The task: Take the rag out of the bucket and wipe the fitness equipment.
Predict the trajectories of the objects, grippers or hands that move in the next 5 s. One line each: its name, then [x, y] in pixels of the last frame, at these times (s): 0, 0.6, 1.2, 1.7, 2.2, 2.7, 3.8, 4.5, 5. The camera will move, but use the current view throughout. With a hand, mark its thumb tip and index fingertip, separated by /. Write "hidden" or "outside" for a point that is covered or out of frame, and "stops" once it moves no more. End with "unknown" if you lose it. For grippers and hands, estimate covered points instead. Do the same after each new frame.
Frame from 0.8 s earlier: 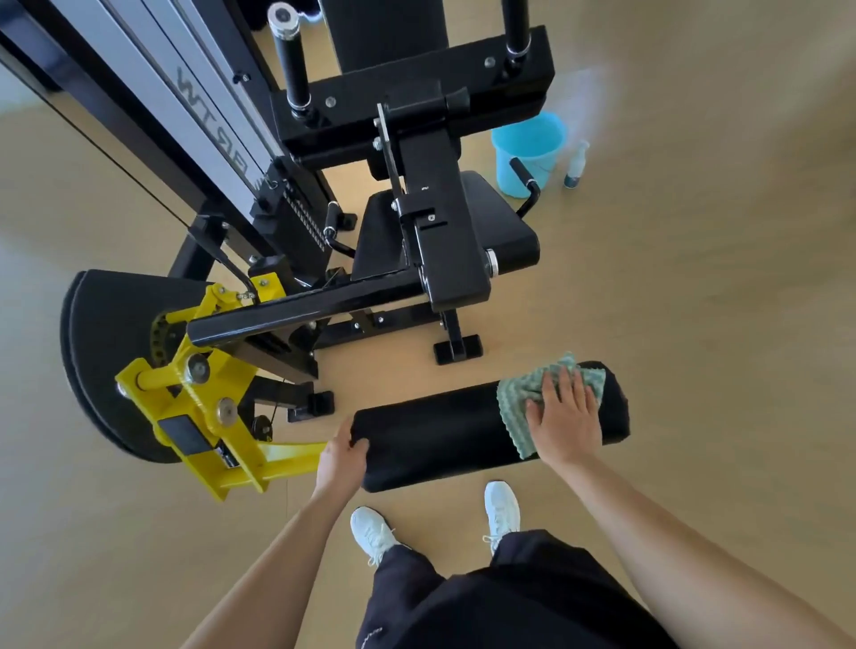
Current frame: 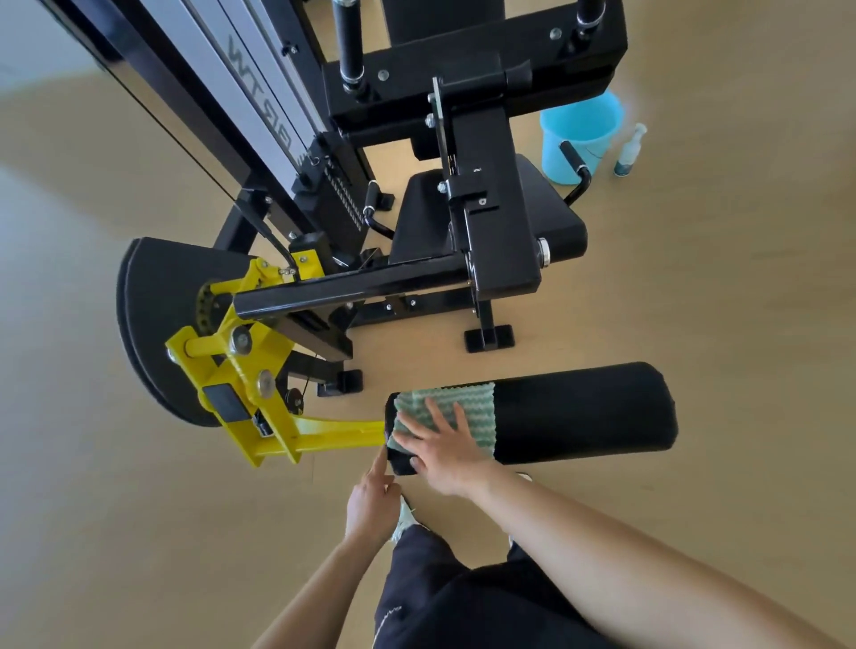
green striped rag: [445, 416] [548, 402] [546, 396] [425, 422] [585, 386] [487, 405] [495, 398] [560, 391] [546, 387]
left hand: [386, 488]/[390, 447] [381, 411]/[370, 391] [382, 439]/[389, 422] [393, 480]/[403, 483] [387, 456]/[394, 468] [404, 402]/[385, 386] [382, 458]/[391, 438] [379, 453]/[392, 457] [400, 418]/[386, 400]
right hand: [413, 455]/[395, 427] [530, 389]/[545, 369] [507, 400]/[501, 383] [410, 452]/[386, 418] [583, 377]/[598, 378] [463, 420]/[461, 390] [462, 410]/[453, 388] [550, 381]/[564, 367] [514, 387]/[514, 379]

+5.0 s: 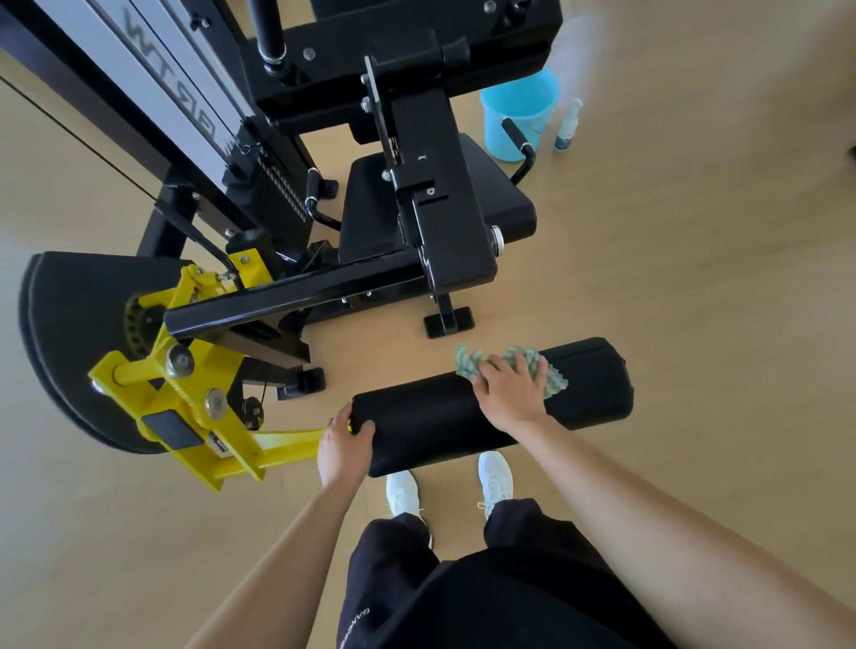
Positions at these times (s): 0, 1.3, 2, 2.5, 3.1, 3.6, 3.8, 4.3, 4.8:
green striped rag: [510, 372] [585, 354] [693, 355] [843, 250] [847, 92] [768, 3] outside outside outside
left hand: [367, 421]/[350, 403] [498, 426]/[485, 373] [672, 362]/[650, 332] [827, 250]/[827, 241] [833, 78]/[825, 78] [750, 7]/[749, 3] [684, 1]/outside outside outside
right hand: [479, 376]/[479, 367] [587, 367]/[591, 343] [703, 378]/[709, 376] outside/[844, 237] outside [780, 4]/outside outside outside outside

